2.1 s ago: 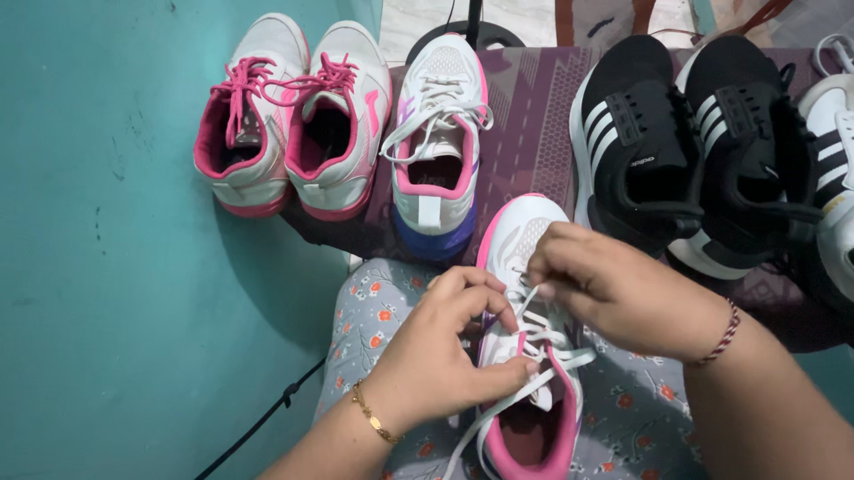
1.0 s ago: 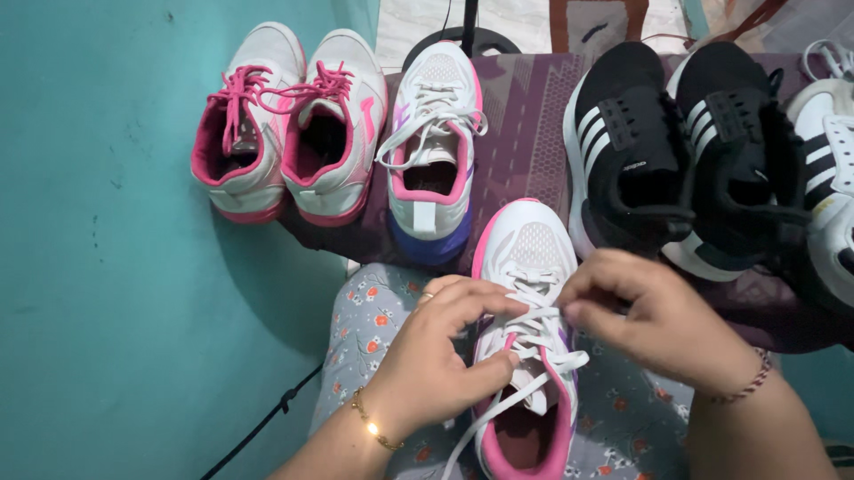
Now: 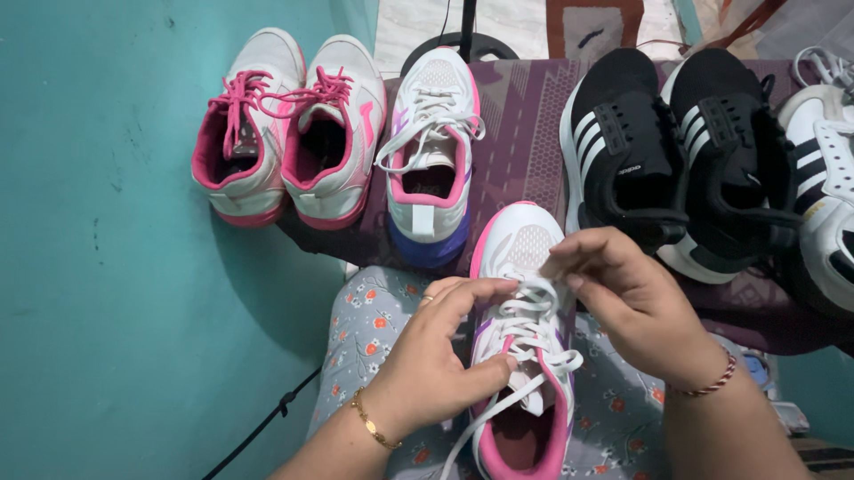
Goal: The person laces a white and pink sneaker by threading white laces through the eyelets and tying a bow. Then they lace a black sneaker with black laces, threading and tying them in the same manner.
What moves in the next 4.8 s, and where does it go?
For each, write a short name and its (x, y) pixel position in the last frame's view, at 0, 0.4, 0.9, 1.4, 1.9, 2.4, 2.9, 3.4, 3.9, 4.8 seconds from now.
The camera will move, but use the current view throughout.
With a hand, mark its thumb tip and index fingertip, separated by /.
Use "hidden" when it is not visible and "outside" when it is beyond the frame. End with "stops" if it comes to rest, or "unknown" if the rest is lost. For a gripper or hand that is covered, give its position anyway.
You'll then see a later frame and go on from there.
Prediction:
left hand: (511, 368)/(510, 290) (507, 364)/(500, 281) (507, 365)/(503, 271) (506, 363)/(493, 273) (510, 366)/(484, 265) (508, 353)/(488, 276) (511, 302)/(503, 289) (500, 304)/(505, 287) (505, 301)/(503, 285) (510, 312)/(496, 306)
right hand: (574, 282)/(557, 256) (562, 302)/(553, 290) (563, 281)/(560, 269) (550, 280)/(557, 269) (528, 290)/(526, 276) (558, 258)/(551, 244) (560, 274)/(560, 261) (559, 276)/(570, 264) (566, 274)/(570, 263) (575, 273)/(572, 228)

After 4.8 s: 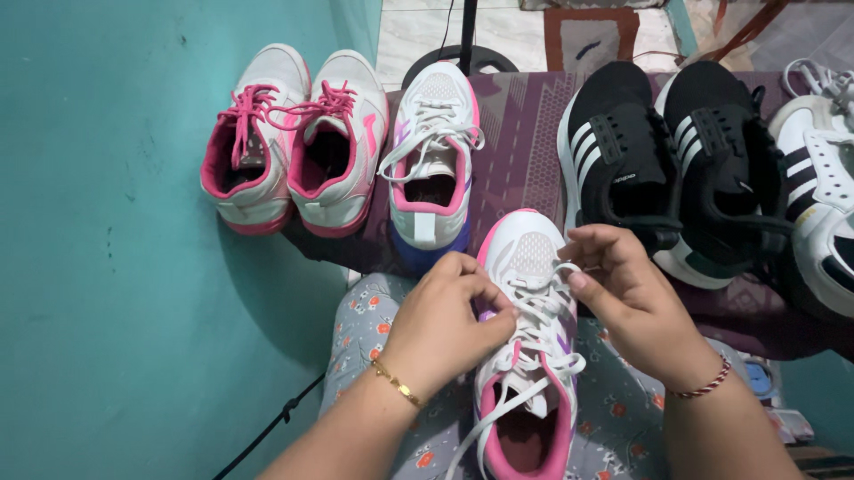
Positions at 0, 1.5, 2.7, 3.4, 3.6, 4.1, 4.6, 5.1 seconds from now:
white shoelace: (535, 320) (530, 330) (536, 331) (530, 325) (533, 330) (525, 333) (523, 338) (513, 336)
left hand: (511, 319)/(497, 313) (504, 328)/(494, 318) (521, 339)/(513, 326) (510, 321)/(494, 309) (520, 343)/(512, 333) (512, 333)/(504, 330) (514, 345)/(492, 354) (494, 329)/(503, 341)
right hand: (573, 281)/(570, 237) (555, 335)/(558, 311) (559, 333)/(558, 347) (578, 321)/(592, 302) (547, 335)/(575, 328) (529, 358)/(558, 291) (534, 356)/(553, 293) (533, 356)/(551, 298)

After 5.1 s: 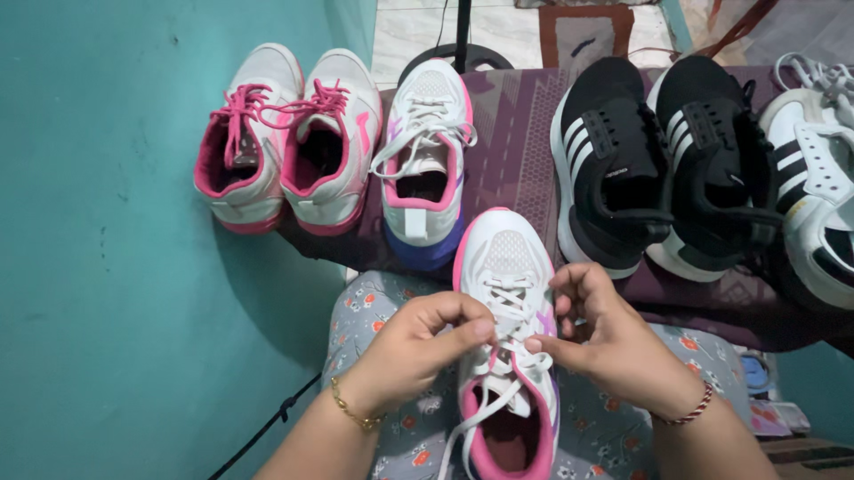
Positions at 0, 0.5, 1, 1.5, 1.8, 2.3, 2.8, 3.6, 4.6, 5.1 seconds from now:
white shoelace: (508, 328) (501, 326) (510, 326) (514, 327) (510, 328) (501, 330) (515, 337) (525, 332) (536, 329) (521, 338)
left hand: (490, 321)/(500, 334) (453, 310)/(484, 310) (515, 401)/(486, 275) (501, 371)/(485, 270) (493, 368)/(461, 266) (491, 374)/(460, 271) (488, 374)/(460, 274) (497, 372)/(479, 281) (524, 361)/(518, 348) (501, 344)/(494, 343)
right hand: (532, 348)/(549, 291) (519, 338)/(519, 321) (543, 333)/(549, 333) (573, 312)/(566, 292) (538, 381)/(557, 295) (529, 358)/(529, 333) (557, 360)/(559, 360) (571, 334)/(579, 324) (581, 334)/(587, 288) (565, 344)/(561, 296)

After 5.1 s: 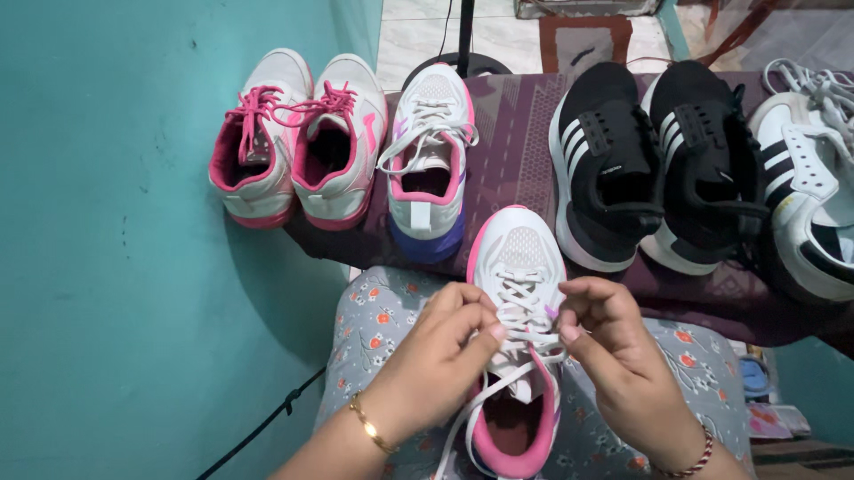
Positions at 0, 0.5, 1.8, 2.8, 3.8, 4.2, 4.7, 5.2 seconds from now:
left hand: (504, 333)/(497, 334) (502, 316)/(502, 321) (514, 362)/(504, 346) (504, 327)/(485, 325) (498, 320)/(485, 313) (503, 378)/(505, 296) (490, 357)/(490, 289) (479, 340)/(489, 307)
right hand: (566, 337)/(561, 291) (563, 340)/(561, 292) (575, 359)/(563, 325) (584, 322)/(578, 294) (590, 368)/(583, 370) (550, 358)/(548, 367) (584, 349)/(575, 366) (600, 350)/(601, 358)

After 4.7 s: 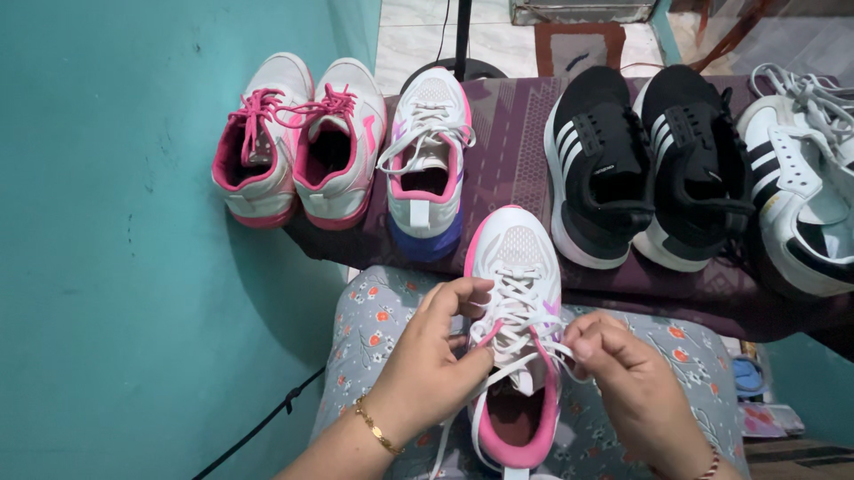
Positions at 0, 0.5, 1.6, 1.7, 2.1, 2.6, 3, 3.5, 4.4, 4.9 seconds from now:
white shoelace: (520, 328) (519, 327) (520, 332) (520, 331) (523, 329) (520, 331) (515, 327) (509, 321) (518, 362) (515, 354)
left hand: (487, 352)/(487, 286) (476, 336)/(486, 303) (465, 308)/(484, 324) (457, 321)/(479, 340) (474, 321)/(474, 334) (461, 337)/(471, 350) (482, 422)/(458, 386) (437, 336)/(453, 360) outside (454, 458)/(413, 453)
right hand: (579, 345)/(571, 362) (596, 345)/(596, 354) (543, 384)/(558, 314) (542, 384)/(557, 314) (543, 383)/(560, 314) (541, 381)/(560, 311) (593, 365)/(597, 322) (565, 473)/(554, 450) (626, 423)/(625, 414) (580, 355)/(574, 344)

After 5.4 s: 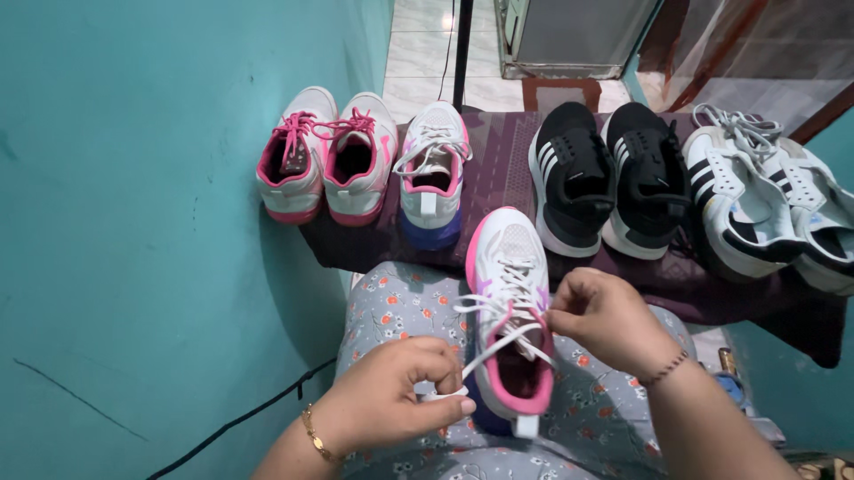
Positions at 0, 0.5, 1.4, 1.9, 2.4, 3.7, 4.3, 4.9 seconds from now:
white shoelace: (511, 316) (512, 314) (519, 321) (534, 325) (520, 321) (513, 285) (512, 299) (514, 314)
left hand: (471, 410)/(434, 408) (445, 411)/(418, 402) (498, 334)/(474, 301) (517, 339)/(488, 290) (524, 329)/(484, 253) (535, 336)/(524, 336) (518, 306)/(501, 307) (523, 316)/(507, 320)
right hand: (542, 317)/(554, 315) (584, 305)/(585, 287) (616, 376)/(618, 374) (680, 360)/(678, 351) (688, 374)/(675, 339) (547, 344)/(533, 299) (563, 323)/(554, 301) (540, 340)/(534, 331)

